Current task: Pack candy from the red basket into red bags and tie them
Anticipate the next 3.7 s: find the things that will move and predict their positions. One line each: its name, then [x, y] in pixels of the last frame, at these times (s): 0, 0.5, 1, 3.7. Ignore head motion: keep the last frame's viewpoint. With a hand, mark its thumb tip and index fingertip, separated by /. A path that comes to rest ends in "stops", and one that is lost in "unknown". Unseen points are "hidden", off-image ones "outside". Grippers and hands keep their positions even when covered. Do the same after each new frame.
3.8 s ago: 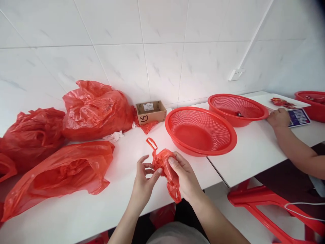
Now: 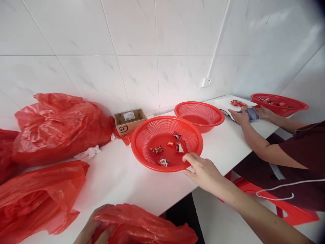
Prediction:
bunch of wrapped candies: [178, 143] [176, 147] [174, 141] [110, 211]
right hand: [185, 169]/[183, 163] [172, 151]/[169, 142] [172, 140]/[168, 139] [117, 190]/[106, 183]

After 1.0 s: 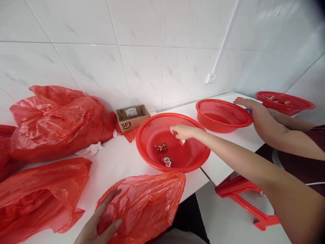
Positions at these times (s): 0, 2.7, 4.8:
bunch of wrapped candies: [180, 138] [118, 212] [118, 212]
right hand: [178, 137]/[173, 136] [125, 190]/[113, 182] [158, 177]/[158, 171]

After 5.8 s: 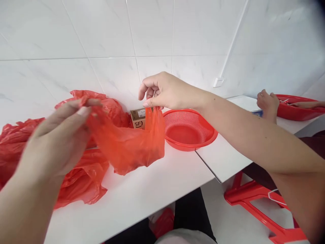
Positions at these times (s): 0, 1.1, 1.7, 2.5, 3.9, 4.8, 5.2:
small red plastic bag: [131, 144] [133, 159] [132, 166] [140, 170] [143, 170] [146, 175] [148, 178]
right hand: [146, 106]/[142, 103] [133, 132]/[125, 132] [142, 129]/[150, 134] [125, 145]/[127, 132] [147, 140]/[144, 150] [146, 166]/[145, 166] [149, 159]/[147, 160]

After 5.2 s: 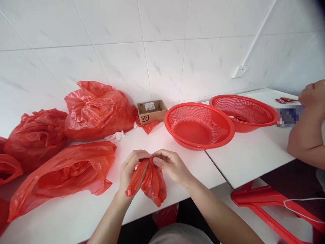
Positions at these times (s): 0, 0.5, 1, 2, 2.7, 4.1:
small red plastic bag: [151, 180] [156, 179] [160, 177] [157, 181] [159, 183] [149, 183]
left hand: [149, 163]/[150, 158] [145, 162]/[150, 159] [150, 163]/[154, 160] [145, 165]/[149, 152] [158, 160]/[159, 159] [140, 156]/[142, 157]
right hand: [153, 160]/[151, 160] [164, 166]/[164, 170] [154, 172]/[151, 164] [160, 159]/[158, 162] [165, 157]/[166, 163] [157, 174]/[157, 180]

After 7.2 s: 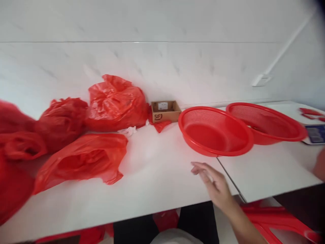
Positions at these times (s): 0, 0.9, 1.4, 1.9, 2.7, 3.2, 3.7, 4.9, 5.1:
small red plastic bag: hidden hidden hidden hidden hidden [97, 173] hidden [176, 163] [183, 164]
red plastic basket: [265, 124] [301, 93] [256, 104] [209, 142] [216, 128] stops
red plastic basket: [215, 131] [215, 131] [224, 149] [257, 113] stops
large open red plastic bag: [84, 161] [84, 161] [84, 161] [84, 161] [84, 161] [88, 172] [92, 153] [109, 153] [109, 153]
red candy packets: hidden [272, 101] [242, 117] [207, 147] [212, 139] stops
right hand: [203, 170]/[194, 164] [286, 116]/[288, 113] outside [230, 167]/[218, 168] [165, 164]/[163, 161] [121, 178]/[122, 154] [124, 152]/[128, 137] [202, 173]/[198, 163] [218, 172]/[220, 160]

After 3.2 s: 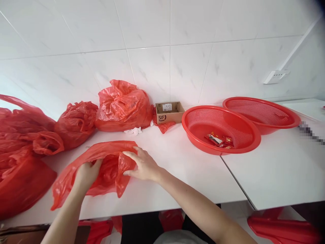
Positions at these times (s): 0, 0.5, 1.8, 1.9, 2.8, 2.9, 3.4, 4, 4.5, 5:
small red plastic bag: [104, 169] hidden [177, 163] [184, 164] [180, 173] [181, 174] [197, 179] [191, 176] stops
large open red plastic bag: [96, 168] [101, 151] [113, 151] stops
red candy packets: [216, 140] [216, 140] [216, 140] [216, 140] [216, 140] [216, 140] [212, 139] [197, 168] stops
right hand: [125, 175]/[126, 153] [128, 151]/[133, 137] [202, 173]/[198, 164] [220, 173]/[222, 161] [205, 178]/[194, 165] [208, 186]/[192, 169] [213, 144]/[208, 136] [197, 162]/[188, 152] [204, 156]/[195, 152] [211, 133]/[211, 131]

